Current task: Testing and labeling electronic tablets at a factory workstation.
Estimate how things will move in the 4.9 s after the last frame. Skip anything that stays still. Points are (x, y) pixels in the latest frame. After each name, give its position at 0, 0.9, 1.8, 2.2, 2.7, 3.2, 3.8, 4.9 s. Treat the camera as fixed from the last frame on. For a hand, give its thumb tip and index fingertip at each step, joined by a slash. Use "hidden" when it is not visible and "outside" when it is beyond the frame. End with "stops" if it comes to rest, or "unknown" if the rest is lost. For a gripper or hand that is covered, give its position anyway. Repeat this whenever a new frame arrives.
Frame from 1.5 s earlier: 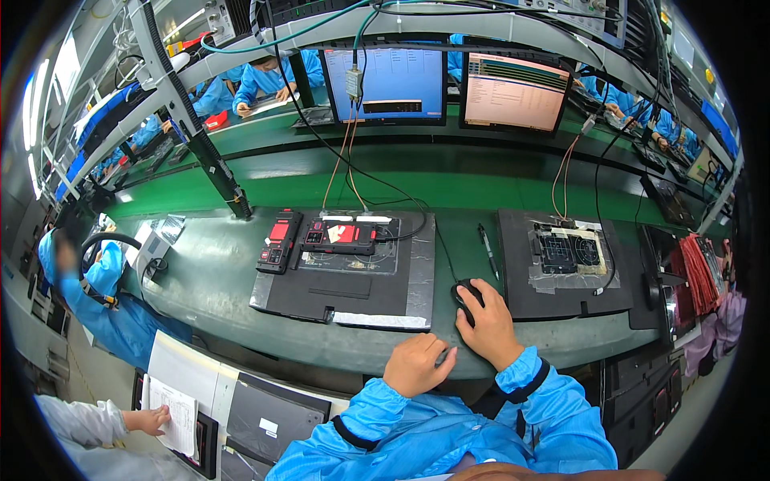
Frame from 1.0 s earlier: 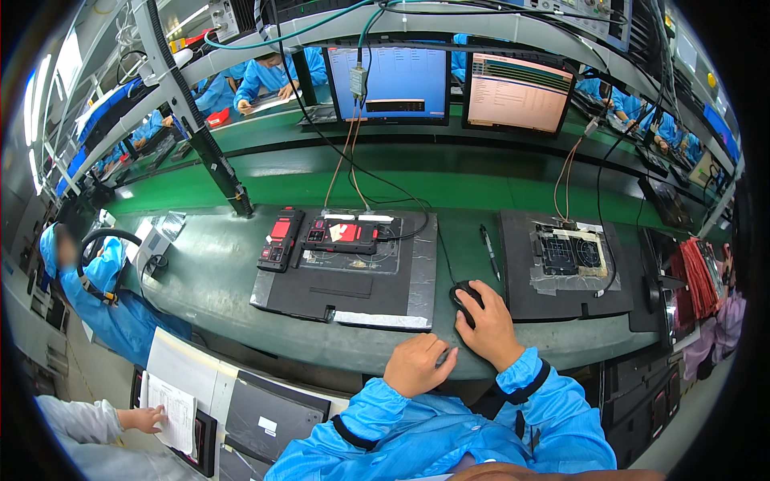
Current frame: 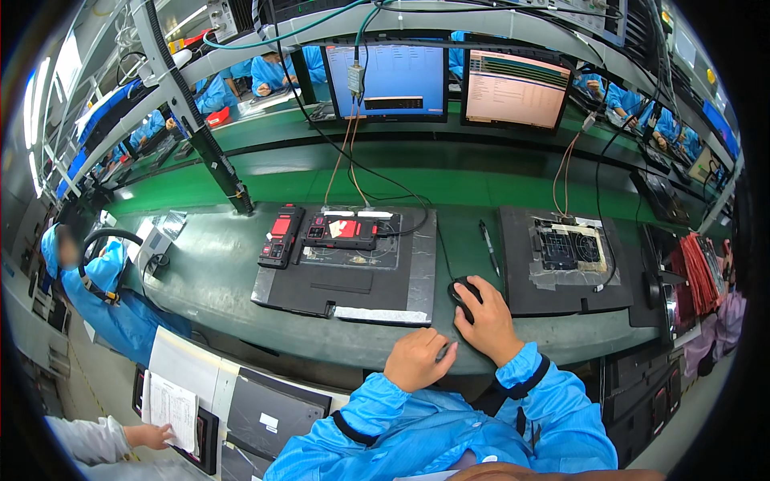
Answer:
left hand: (452, 346)/(445, 344) (444, 344)/(439, 345) (446, 345)/(440, 345) (446, 346)/(441, 346) (398, 326)/(393, 319) (365, 255)/(344, 219) (357, 253)/(341, 222) (467, 417)/(485, 381)
right hand: (461, 312)/(459, 287) (456, 309)/(457, 284) (462, 303)/(463, 281) (462, 303)/(464, 281) (448, 301)/(451, 268) (391, 244)/(390, 229) (379, 243)/(382, 229) (467, 308)/(472, 301)

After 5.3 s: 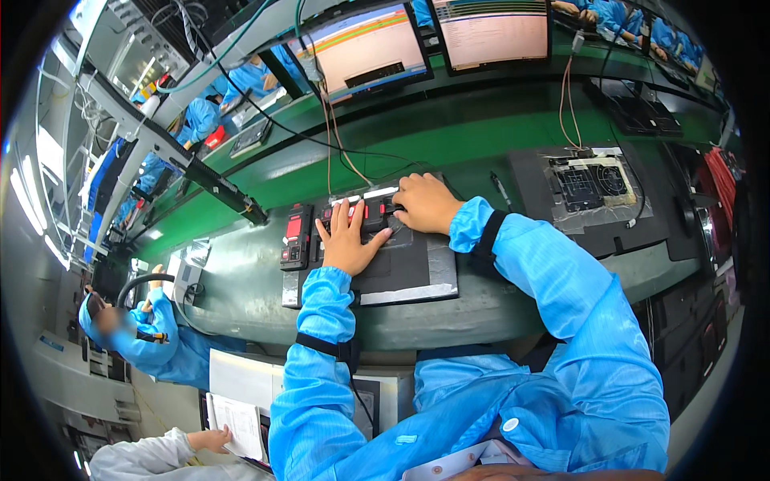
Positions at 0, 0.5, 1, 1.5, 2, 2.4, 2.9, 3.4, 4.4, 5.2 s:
black tablet with protective film: (652, 117) (652, 117) (652, 117) (652, 117) (652, 117) (652, 117) (652, 117) (618, 90) (604, 83) (685, 118)
black tablet tray: (634, 108) (634, 108) (634, 108) (634, 108) (634, 108) (634, 108) (634, 108) (597, 97) (582, 97) (654, 106)
right hand: (398, 217)/(399, 206) (393, 218)/(391, 207) (394, 213)/(394, 205) (393, 215)/(394, 209) (390, 222)/(391, 213) (569, 212)/(560, 194) (655, 120)/(655, 137) (638, 112)/(641, 130) (630, 107)/(625, 111) (686, 157)/(682, 155)

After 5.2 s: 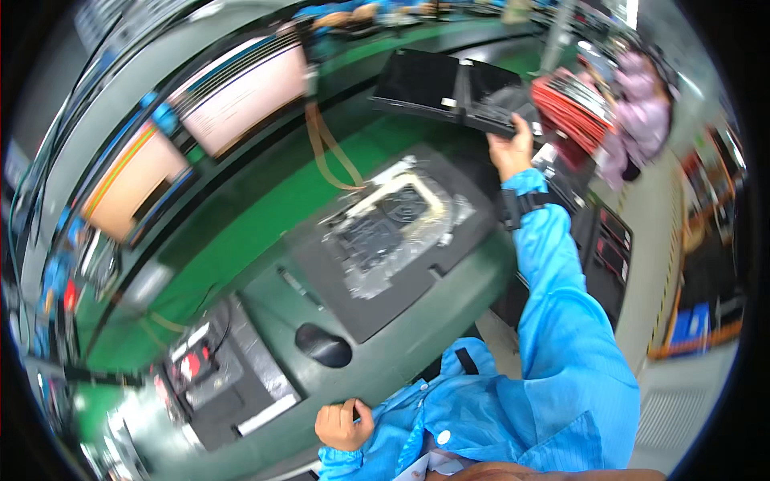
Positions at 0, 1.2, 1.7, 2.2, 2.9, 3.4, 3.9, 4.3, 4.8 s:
black tablet with protective film: (499, 96) (571, 172) (613, 167) (364, 406) (298, 413) (277, 403) (281, 402) (291, 406) (301, 409)
black tablet tray: (455, 94) (555, 167) stops
black cable with white plug: (446, 238) (446, 238) (446, 238) (446, 238) (433, 285) (347, 396) (350, 404) (362, 402) (380, 352)
left hand: (354, 403)/(354, 401) (371, 391)/(359, 385) (433, 405)/(427, 382) (354, 419)/(359, 389) (317, 444)/(315, 427) (296, 437)/(297, 424) (301, 437)/(302, 425) (317, 433)/(307, 413) (358, 420)/(353, 400)
right hand: (515, 116)/(510, 114) (567, 189)/(576, 173) (605, 153)/(605, 141) (432, 398)/(422, 400) (446, 287)/(440, 278) (363, 392)/(353, 383) (367, 396)/(356, 389) (376, 395)/(368, 390) (377, 384)/(357, 364)

